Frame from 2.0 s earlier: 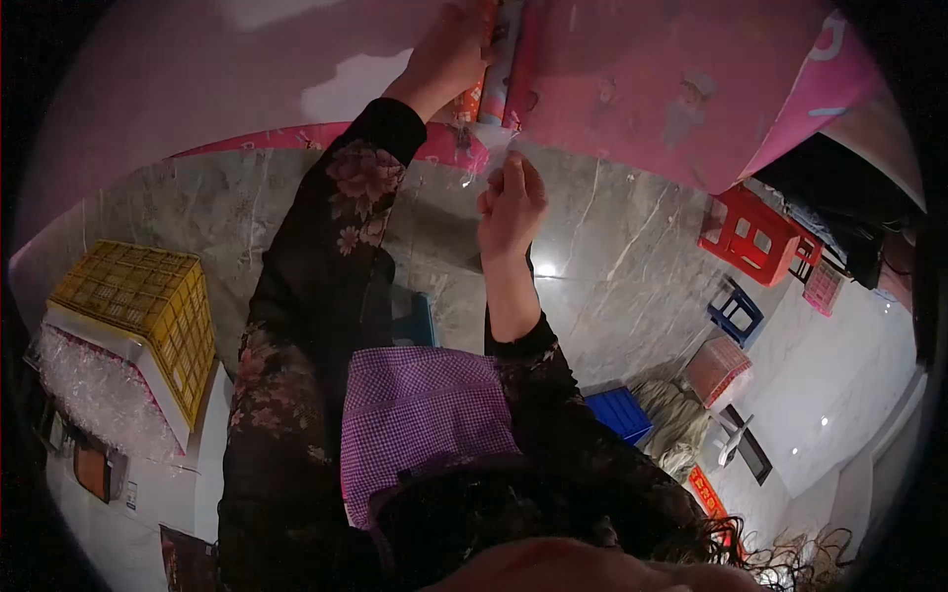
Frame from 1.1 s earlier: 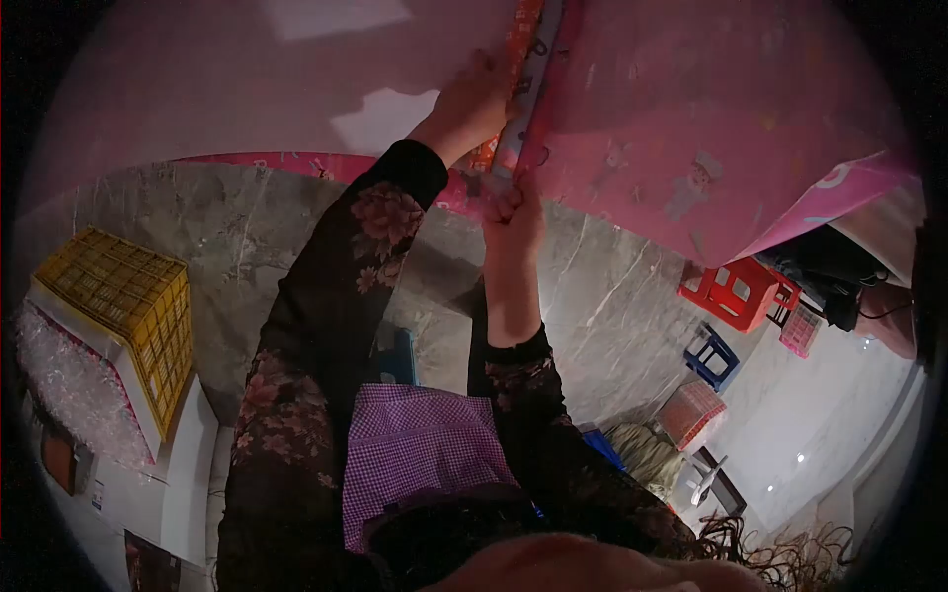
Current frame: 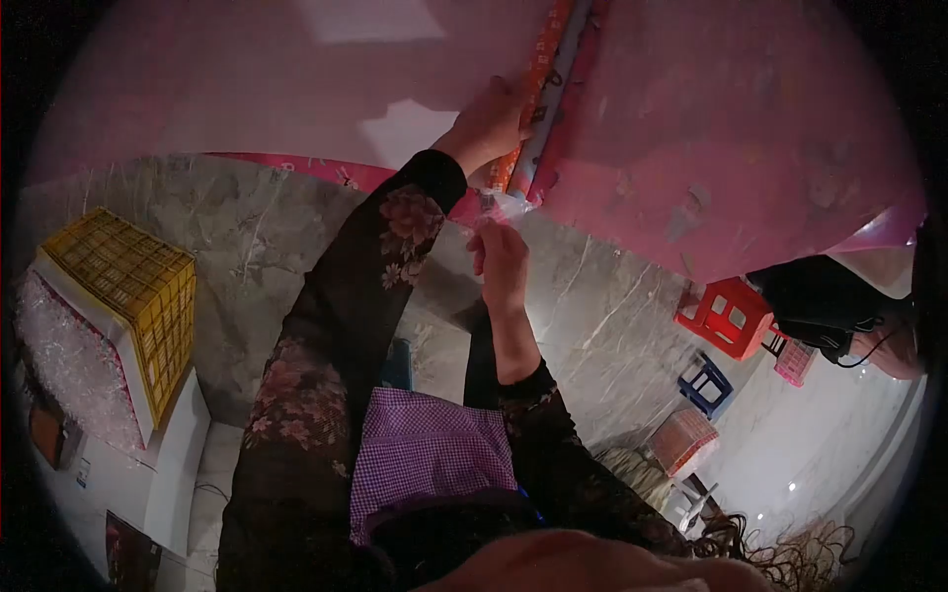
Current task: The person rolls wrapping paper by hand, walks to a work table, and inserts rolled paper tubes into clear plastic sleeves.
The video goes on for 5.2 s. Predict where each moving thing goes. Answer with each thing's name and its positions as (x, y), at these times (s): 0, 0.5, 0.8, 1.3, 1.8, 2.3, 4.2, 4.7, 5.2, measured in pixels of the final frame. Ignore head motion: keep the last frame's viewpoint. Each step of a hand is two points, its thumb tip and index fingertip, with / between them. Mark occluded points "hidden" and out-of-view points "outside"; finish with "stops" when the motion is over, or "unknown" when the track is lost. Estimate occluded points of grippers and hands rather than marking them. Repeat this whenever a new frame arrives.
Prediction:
bundle of three wrapping paper rolls in a clear sleeve: (552, 95) (556, 92) (555, 82) (547, 94) (544, 117) (551, 129) hidden hidden hidden
left hand: (529, 128)/(526, 88) (531, 95)/(537, 70) (554, 76)/(550, 42) (548, 75)/(547, 44) (540, 108)/(544, 63) (529, 186)/(546, 113) (748, 382)/(744, 370) (791, 392)/(789, 384) (810, 369)/(809, 360)
right hand: (496, 222)/(484, 232) (517, 286)/(509, 289) (548, 259)/(545, 248) (532, 202)/(515, 206) (523, 307)/(519, 296) (508, 389)/(503, 380) (676, 444)/(672, 444) (677, 418)/(673, 418) (743, 396)/(742, 395)

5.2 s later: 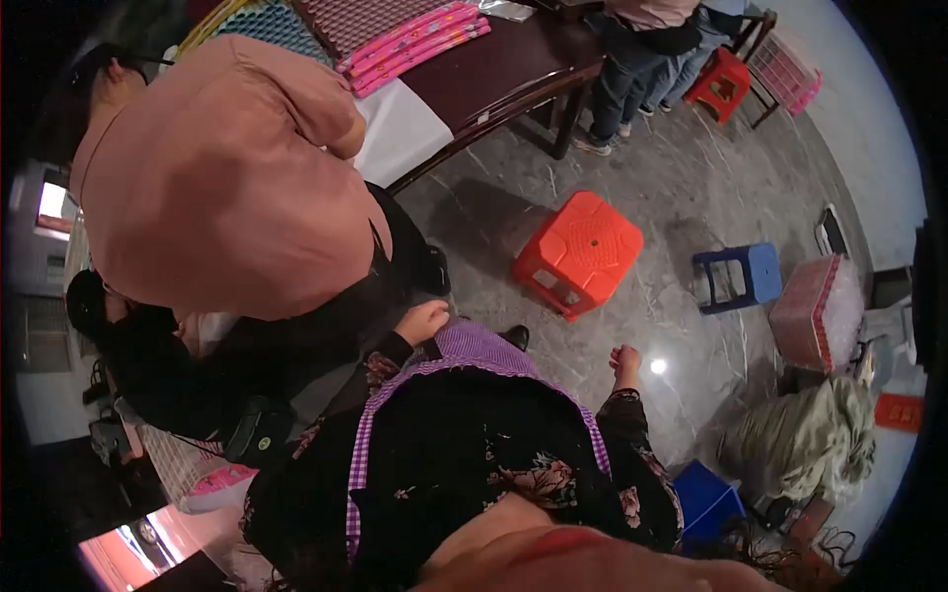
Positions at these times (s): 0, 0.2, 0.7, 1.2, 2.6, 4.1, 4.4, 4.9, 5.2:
long clear plastic sleeve: hidden hidden hidden hidden hidden (454, 19) (458, 39) (448, 34) (417, 15)
left hand: (448, 317)/(445, 306) (445, 293)/(452, 284) (456, 222)/(463, 216) (434, 181)/(439, 180) (470, 39)/(471, 43) (403, 67)/(406, 68) (363, 75)/(369, 72) (404, 106)/(409, 109) (458, 41)/(459, 47)
right hand: (620, 347)/(615, 348) (610, 282)/(605, 284) (588, 291)/(585, 293) (506, 103)/(507, 106) outside (501, 38)/(504, 41) (511, 34)/(513, 36) (504, 38)/(507, 43) (475, 39)/(482, 41)

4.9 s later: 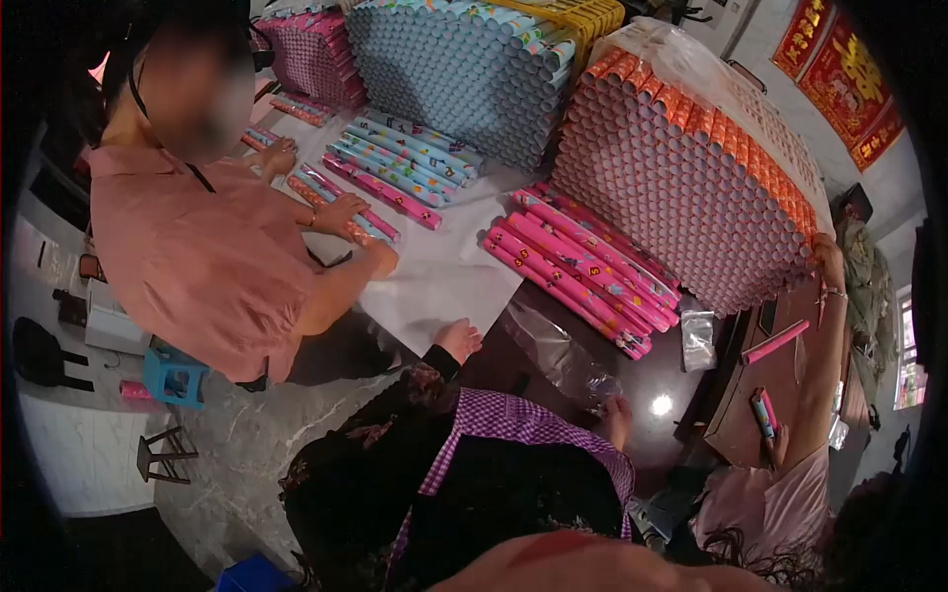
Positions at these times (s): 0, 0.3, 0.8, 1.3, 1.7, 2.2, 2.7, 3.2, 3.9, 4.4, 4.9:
long clear plastic sleeve: (557, 352) (518, 335) (508, 342) (521, 344) (546, 360) (569, 359) (564, 352) stops
pink patterned wrapping paper roll: (563, 299) (563, 299) (563, 299) (563, 299) (563, 299) (563, 299) (563, 299) (557, 293) (545, 346) (544, 352) (558, 393)
left hand: (465, 317)/(469, 322) (550, 369)/(549, 368) (565, 378)/(556, 375) (570, 393)/(566, 383) (509, 339)/(506, 322) (491, 330)/(494, 301) (494, 327)/(496, 297) (519, 304)/(512, 288) (524, 286)/(533, 294) (534, 303)/(536, 310) (527, 341)/(525, 335)
right hand: (612, 396)/(606, 400) (577, 378)/(577, 387) (574, 366)/(569, 375) (587, 372)/(589, 376) (612, 389)/(609, 390) (632, 387)/(628, 388) (632, 340)/(640, 329) (609, 327)/(618, 316) (572, 396)/(553, 404) (551, 384)/(559, 365) (557, 410)/(569, 384)

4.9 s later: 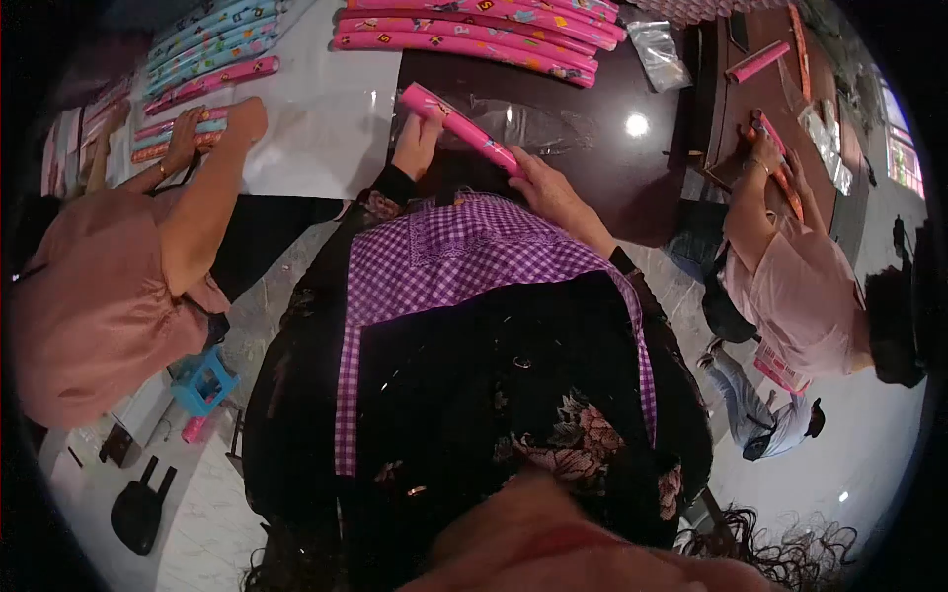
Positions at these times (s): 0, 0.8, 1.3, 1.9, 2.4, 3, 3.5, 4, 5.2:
long clear plastic sleeve: (496, 121) (471, 85) (433, 80) stops
pink patterned wrapping paper roll: (507, 160) (548, 166) (536, 157) (524, 145) (524, 147) (526, 147) (514, 144) (497, 136) (472, 132)
left hand: (436, 119)/(432, 112) (433, 102)/(434, 75) (434, 135)/(433, 124) stops
right hand: (513, 183)/(513, 147) (552, 180)/(550, 154) (536, 170)/(529, 143) (532, 158)/(524, 129) (506, 100)/(496, 82) unknown

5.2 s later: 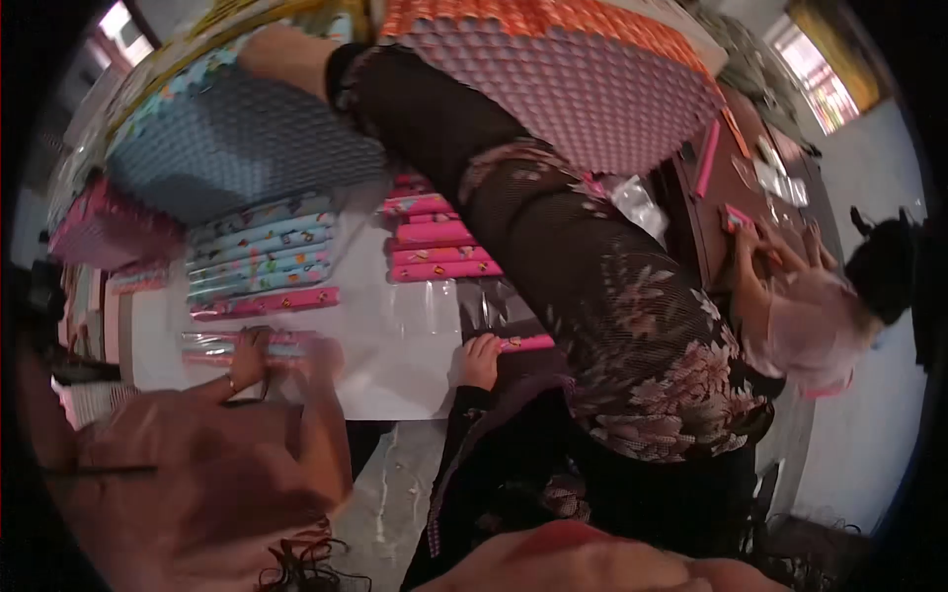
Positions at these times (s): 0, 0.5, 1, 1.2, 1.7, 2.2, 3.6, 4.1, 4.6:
pink patterned wrapping paper roll: (533, 342) (521, 343) (568, 339) (564, 340) (564, 340) (572, 342) (580, 336) stops
light blue patterned wrapping paper roll: (230, 56) (273, 45) (267, 52) (268, 52) (260, 67) (416, 232) (561, 350) (565, 351) (570, 349)
left hand: (499, 350)/(500, 341) (470, 356)/(464, 338) (496, 350)/(496, 340) (497, 349)/(496, 340) (496, 350)/(496, 339) (496, 349)/(496, 340) (488, 347)/(493, 335) (499, 361)/(494, 340) (498, 363)/(494, 341)
right hand: (258, 64)/(259, 58) (242, 117)/(245, 113) (272, 58)/(272, 74) (268, 50)/(256, 74) (246, 79)/(239, 97) (476, 323)/(474, 327) (640, 358)/(639, 343) (637, 353)/(637, 338) (636, 341)/(641, 322)

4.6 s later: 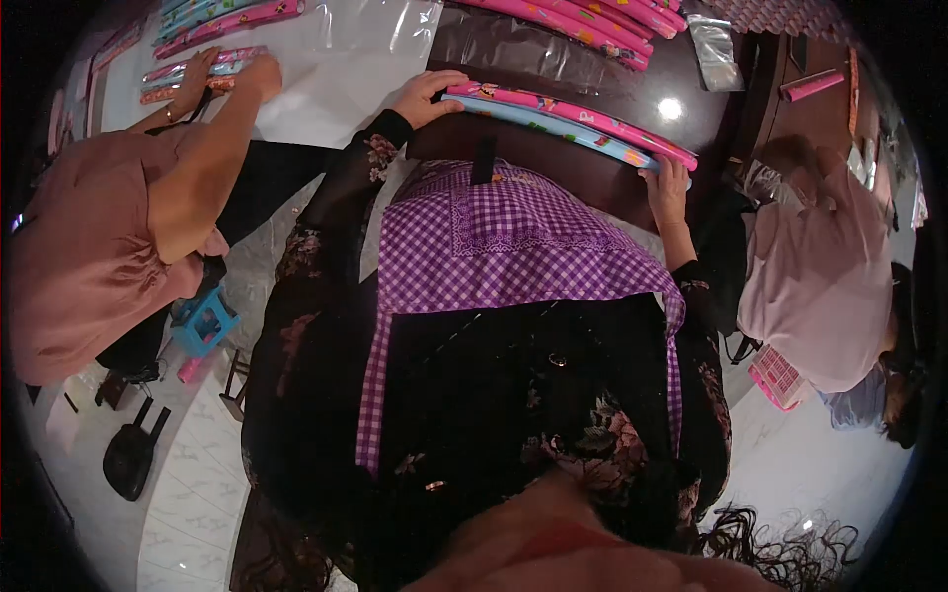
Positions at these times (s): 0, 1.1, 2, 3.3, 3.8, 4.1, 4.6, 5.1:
pink patterned wrapping paper roll: (578, 114) (581, 114) (581, 113) (607, 120) (594, 116) stops
light blue patterned wrapping paper roll: (560, 129) (579, 129) (579, 127) (606, 139) (589, 134) stops
left hand: (462, 107)/(466, 79) (464, 107)/(469, 78) (461, 97)/(458, 104) (465, 100)/(473, 76) stops
right hand: (644, 170)/(660, 154) (507, 123)/(502, 79) (506, 118)/(501, 78) (514, 104)/(515, 57) unknown

